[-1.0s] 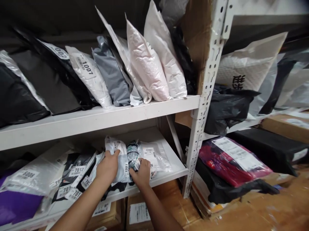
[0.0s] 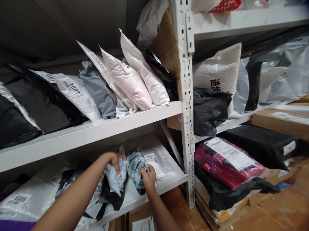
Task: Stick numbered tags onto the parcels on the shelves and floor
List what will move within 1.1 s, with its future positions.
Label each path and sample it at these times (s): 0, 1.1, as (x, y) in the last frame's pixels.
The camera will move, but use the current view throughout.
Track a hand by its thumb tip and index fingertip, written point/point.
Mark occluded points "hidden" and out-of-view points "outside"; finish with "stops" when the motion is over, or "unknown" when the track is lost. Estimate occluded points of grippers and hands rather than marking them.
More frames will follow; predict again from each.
teal patterned parcel: (137, 169) (132, 165)
left hand: (116, 174)/(125, 161) (119, 155)/(116, 152)
right hand: (142, 168)/(143, 167) (133, 183)/(136, 165)

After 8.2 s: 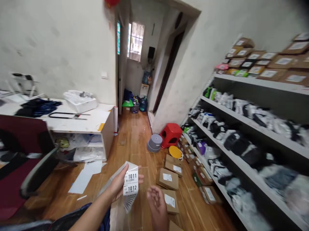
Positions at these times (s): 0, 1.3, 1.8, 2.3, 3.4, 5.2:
strip of numbered tags: (130, 185) (167, 197) hidden hidden (161, 211) (160, 202)
cardboard box with yellow tape: hidden (193, 225) outside outside outside outside
small flat cardboard box: (169, 201) (169, 201) (169, 201) hidden (179, 203) (179, 203)
numbered tag 1011: (131, 176) (168, 198) hidden hidden (166, 213) outside
numbered tag 1012: (131, 189) (163, 198) hidden hidden (161, 211) (163, 203)
numbered tag 1013: hidden hidden hidden hidden (159, 209) (160, 202)
left hand: (129, 164)/(139, 169) (172, 196)/(168, 195) unknown
right hand: (147, 195)/(148, 189) (173, 200)/(168, 202) (170, 230)/(167, 229) outside (167, 215)/(166, 217) (163, 201)/(163, 202)

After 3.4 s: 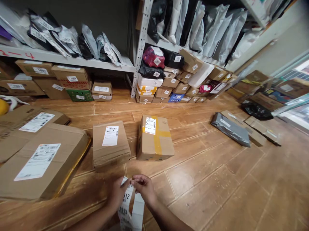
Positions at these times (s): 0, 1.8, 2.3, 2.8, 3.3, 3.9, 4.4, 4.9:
strip of numbered tags: (126, 204) (106, 215) (89, 220) (92, 217) (95, 214) (63, 214) (53, 221) outside
numbered tag 1011: (127, 182) (155, 160) stops
numbered tag 1012: (126, 197) (109, 196) (97, 201) (113, 163) (117, 159) stops
numbered tag 1013: (123, 211) (106, 218) (88, 221) hidden hidden (60, 192) (49, 199) (52, 210)
right hand: (131, 181)/(133, 179) (105, 200)/(107, 194) (92, 197)/(100, 196) (113, 160)/(115, 161) (150, 164)/(152, 166) (51, 201)/(62, 191) (33, 204)/(56, 191) (50, 208)/(60, 204)

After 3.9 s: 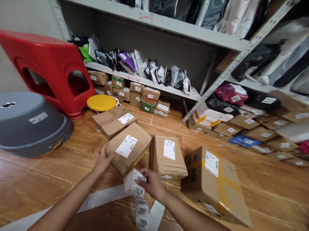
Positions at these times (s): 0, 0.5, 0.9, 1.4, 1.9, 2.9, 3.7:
strip of numbered tags: (140, 198) (140, 199) (118, 208) (115, 196) (109, 194) (126, 182) (124, 191)
large flat cardboard box: (128, 148) (134, 149) stops
numbered tag 1013: (140, 178) (138, 179) (124, 186) (124, 175) (131, 173) hidden hidden
left hand: (115, 153)/(107, 144) (136, 180)/(137, 171) (123, 184)/(122, 190) (127, 176)/(125, 181) (107, 186)/(104, 189) (126, 167)/(126, 160) (126, 171)/(126, 172)
right hand: (135, 181)/(140, 178) (138, 177)/(140, 176) (126, 184)/(128, 185) (129, 174)/(129, 176) (133, 174)/(134, 182) (127, 172)/(126, 167) (128, 172)/(126, 170)

